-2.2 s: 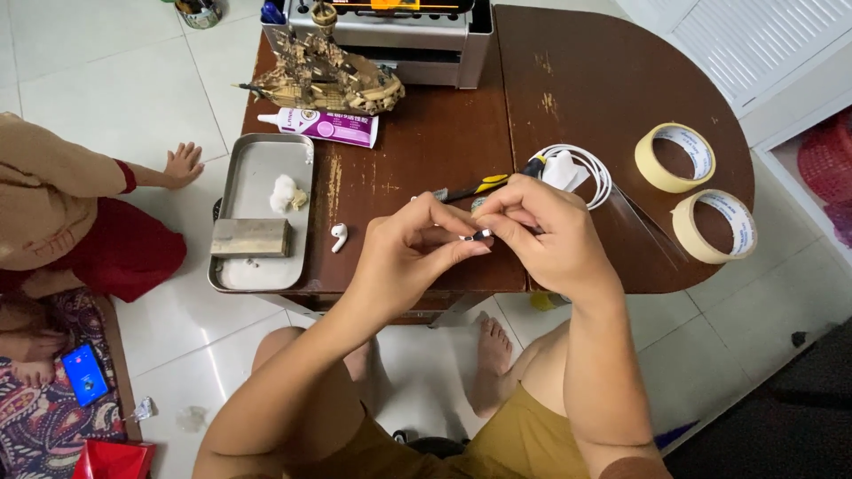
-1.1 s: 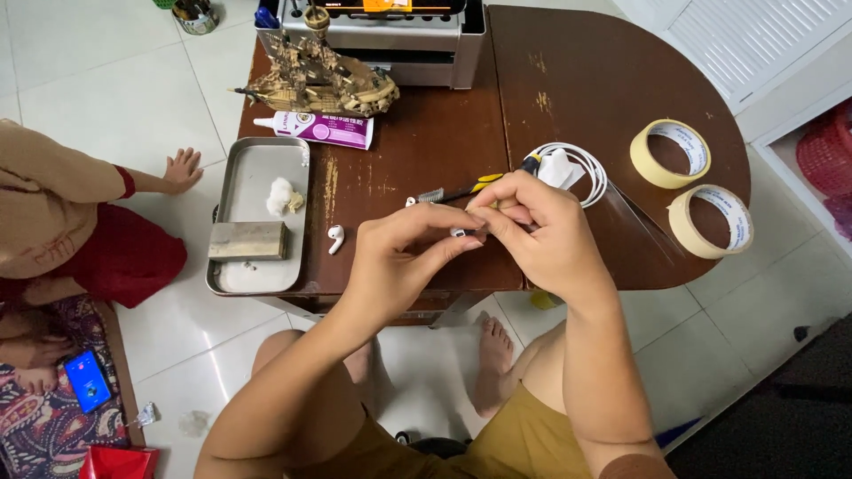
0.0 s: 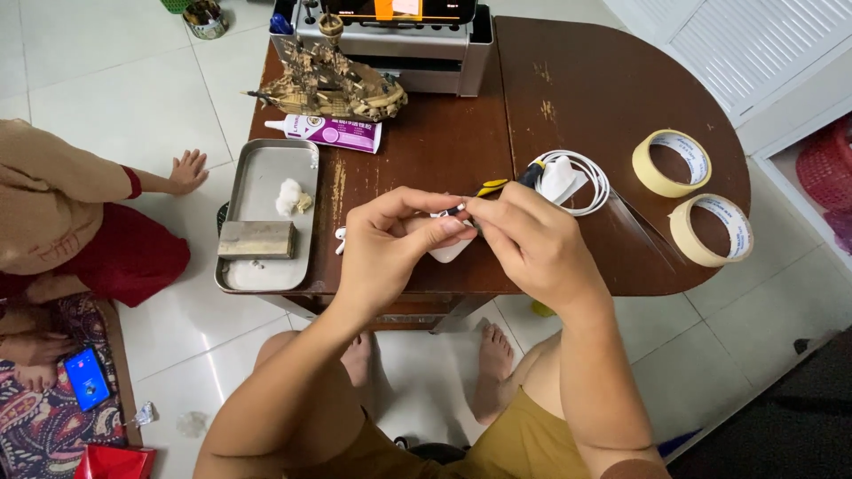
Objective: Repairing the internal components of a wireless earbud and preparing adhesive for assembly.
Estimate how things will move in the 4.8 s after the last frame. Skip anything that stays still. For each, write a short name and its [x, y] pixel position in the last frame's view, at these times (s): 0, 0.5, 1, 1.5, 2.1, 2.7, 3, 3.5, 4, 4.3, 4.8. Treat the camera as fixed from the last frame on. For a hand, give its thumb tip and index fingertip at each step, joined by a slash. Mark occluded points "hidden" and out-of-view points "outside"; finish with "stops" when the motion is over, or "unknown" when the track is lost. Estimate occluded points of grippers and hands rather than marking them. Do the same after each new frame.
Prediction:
left hand: [458, 225]/[453, 202] [464, 226]/[457, 202] [464, 227]/[456, 206] [468, 231]/[453, 206] [469, 236]/[453, 213] [469, 235]/[454, 216] [470, 234]/[458, 215] [469, 236]/[460, 220] [472, 232]/[467, 215] [468, 232]/[448, 195] [469, 237]/[455, 213]
right hand: [481, 211]/[459, 206] [477, 212]/[465, 211] [479, 214]/[469, 212] [481, 215]/[469, 212] [484, 216]/[470, 214] stops

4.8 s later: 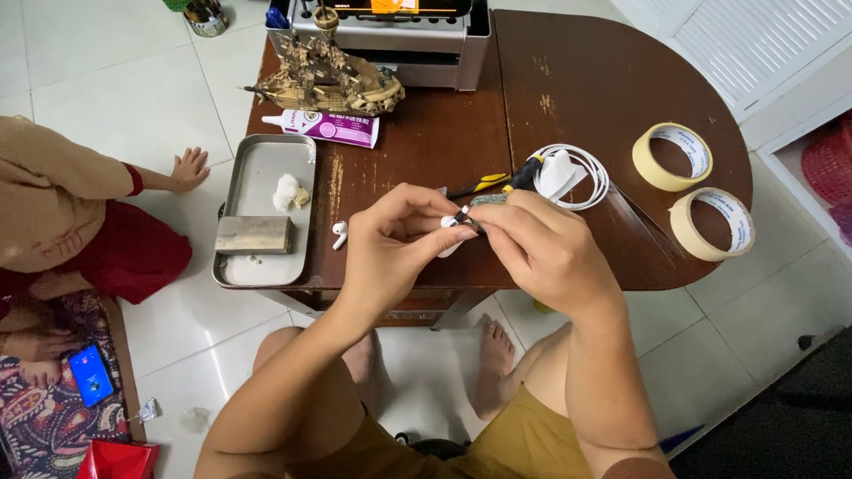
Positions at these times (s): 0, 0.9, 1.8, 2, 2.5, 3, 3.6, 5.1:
opened white earbud with exposed black internals: [455, 218] [455, 218] [450, 212] [448, 211] [439, 205] [440, 206] [439, 208] [459, 218]
left hand: [468, 232]/[453, 208] [469, 231]/[463, 198] [458, 225]/[454, 199] [455, 224]/[448, 201] [446, 217]/[437, 199] [447, 217]/[436, 199] [448, 219]/[437, 201] [471, 230]/[466, 207]
right hand: [484, 218]/[469, 213] [483, 217]/[468, 214] [480, 214]/[465, 213] [478, 213]/[464, 210] [470, 213]/[463, 204] [473, 210]/[455, 203] [471, 212]/[455, 204] [477, 203]/[470, 204]

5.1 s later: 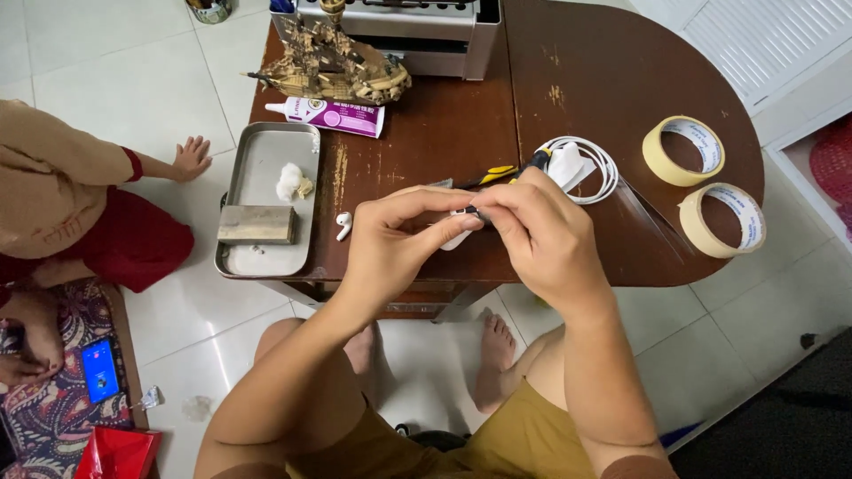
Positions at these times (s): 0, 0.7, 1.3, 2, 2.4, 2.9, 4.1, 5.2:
left hand: [476, 223]/[472, 199] [470, 219]/[477, 200] [466, 218]/[475, 206] [467, 219]/[474, 207] [472, 223]/[475, 207] [474, 223]/[459, 211] [481, 226]/[485, 203] [469, 212]/[471, 192]

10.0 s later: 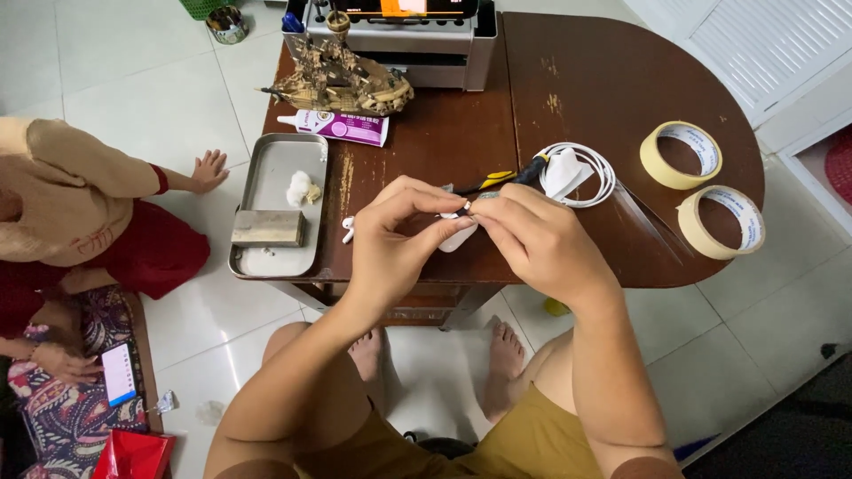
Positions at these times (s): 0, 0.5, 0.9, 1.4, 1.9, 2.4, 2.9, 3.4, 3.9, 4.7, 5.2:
opened white earbud with exposed black internals: [455, 213] [452, 206] [461, 211] [472, 224] [470, 218] [475, 224] [466, 219] [465, 211] [453, 203] [442, 212] [457, 222]
left hand: [467, 218]/[458, 198] [461, 214]/[455, 195] [467, 219]/[463, 204] [478, 234]/[475, 218] [474, 229]/[466, 203] [476, 230]/[479, 218] [469, 225]/[470, 208] [463, 215]/[463, 201] [453, 208]/[449, 198] [441, 214]/[437, 203] [454, 229]/[456, 216]
right hand: [480, 212]/[471, 212] [480, 211]/[472, 211] [489, 206]/[480, 205] [485, 202]/[481, 207] [487, 201]/[481, 206] [486, 202]/[478, 206] [483, 201]/[476, 203] [497, 193]/[479, 176] [532, 192]/[513, 176] [678, 402]/[683, 385] [514, 231]/[506, 200]

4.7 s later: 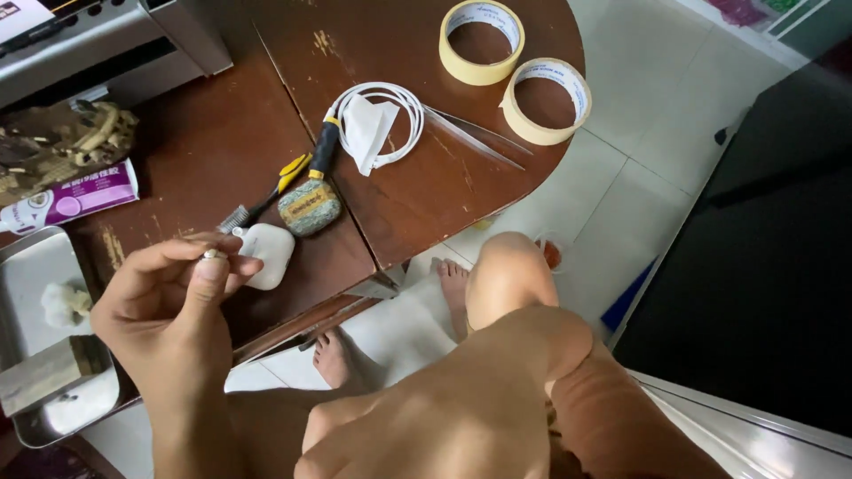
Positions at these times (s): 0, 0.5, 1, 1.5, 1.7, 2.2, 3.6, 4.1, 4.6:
opened white earbud with exposed black internals: [213, 257] [221, 269] [202, 272] [197, 270] [206, 270] [196, 257] [184, 251] [170, 258] [177, 258]
left hand: [214, 260]/[199, 252] [224, 278]/[214, 264] [214, 284]/[201, 269] [211, 272]/[195, 258] [226, 276]/[203, 261] [213, 265]/[194, 242] [196, 257]/[171, 236] [188, 252]/[170, 241] [193, 267]/[186, 249]
right hand: [431, 461]/[439, 426] [259, 268]/[213, 243] [237, 264]/[214, 255] [211, 257]/[202, 260] [213, 253]/[203, 255] [200, 240]/[191, 247] [209, 233]/[195, 240] [205, 249]/[187, 256] [155, 46]/outside

